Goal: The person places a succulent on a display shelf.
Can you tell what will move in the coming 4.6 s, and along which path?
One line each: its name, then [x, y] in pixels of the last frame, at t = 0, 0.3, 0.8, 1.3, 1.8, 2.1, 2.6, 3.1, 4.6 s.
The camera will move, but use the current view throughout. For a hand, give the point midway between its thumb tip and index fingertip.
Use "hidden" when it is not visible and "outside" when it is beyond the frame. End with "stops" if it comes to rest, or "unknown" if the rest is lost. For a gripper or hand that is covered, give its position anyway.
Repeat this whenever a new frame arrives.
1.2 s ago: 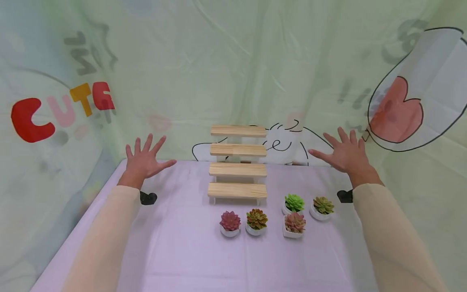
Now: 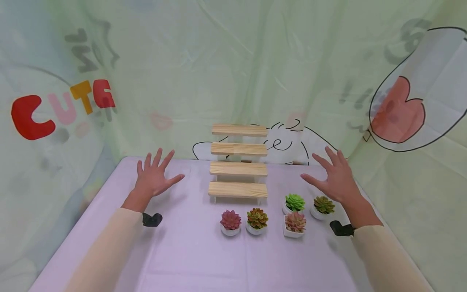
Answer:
pink succulent in square white pot: [294, 225] [294, 225] [294, 225] [294, 225] [294, 224] [295, 224] [294, 224] [294, 225] [288, 208]
left hand: [189, 163] [195, 169] [204, 178] [217, 181] [224, 182] [226, 183] stops
right hand: [320, 166] [318, 177] [316, 193] [312, 207] [306, 221] [302, 223] [303, 224] [303, 225] [297, 208]

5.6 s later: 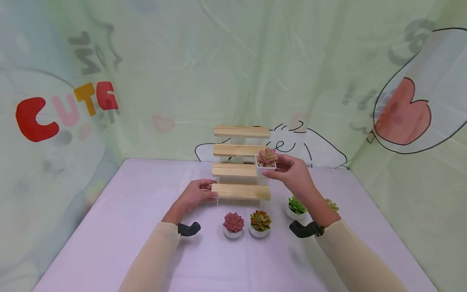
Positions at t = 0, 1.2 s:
pink succulent in square white pot: [266, 161] [238, 126]
right hand: [276, 162] [248, 128]

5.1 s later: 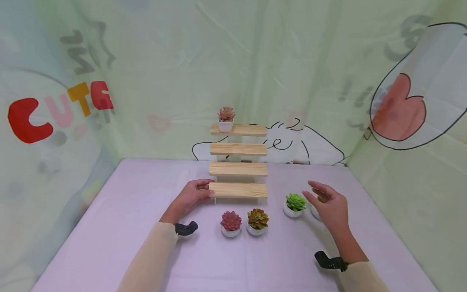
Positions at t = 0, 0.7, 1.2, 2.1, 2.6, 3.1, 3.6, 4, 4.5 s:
olive-green succulent in round white pot: [327, 206] [327, 206] [324, 207] [323, 207] [324, 207] [323, 202] [314, 176] [299, 166] [284, 156]
right hand: [316, 187] [336, 197] [331, 205] [330, 205] [330, 206] [329, 200] [321, 174] [307, 163] [292, 155]

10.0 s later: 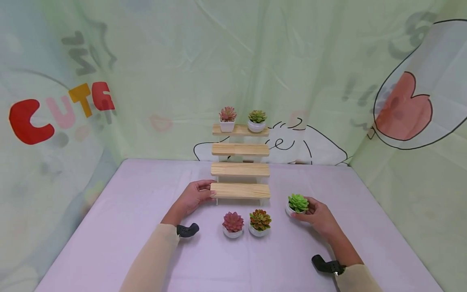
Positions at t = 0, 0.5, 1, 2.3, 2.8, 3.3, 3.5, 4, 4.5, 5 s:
bright green succulent in round white pot: [297, 206] [297, 204] [291, 192] [250, 157] [240, 149] [232, 143] [230, 142] stops
right hand: [305, 206] [304, 203] [299, 191] [260, 158] [250, 150] [242, 145] [240, 144] [239, 143] [247, 148] [261, 168]

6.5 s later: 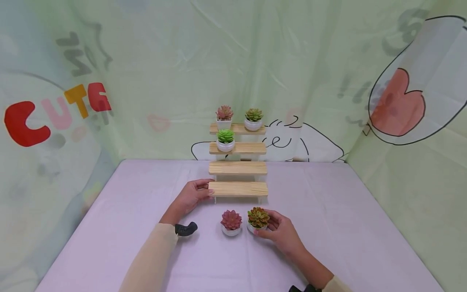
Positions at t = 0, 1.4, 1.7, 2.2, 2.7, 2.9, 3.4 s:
red-tipped green succulent in round white pot: [258, 221] [260, 199] [261, 186] [260, 174] [259, 160] [258, 156] [255, 145]
right hand: [267, 219] [270, 199] [271, 187] [270, 174] [270, 161] [269, 157] [266, 147]

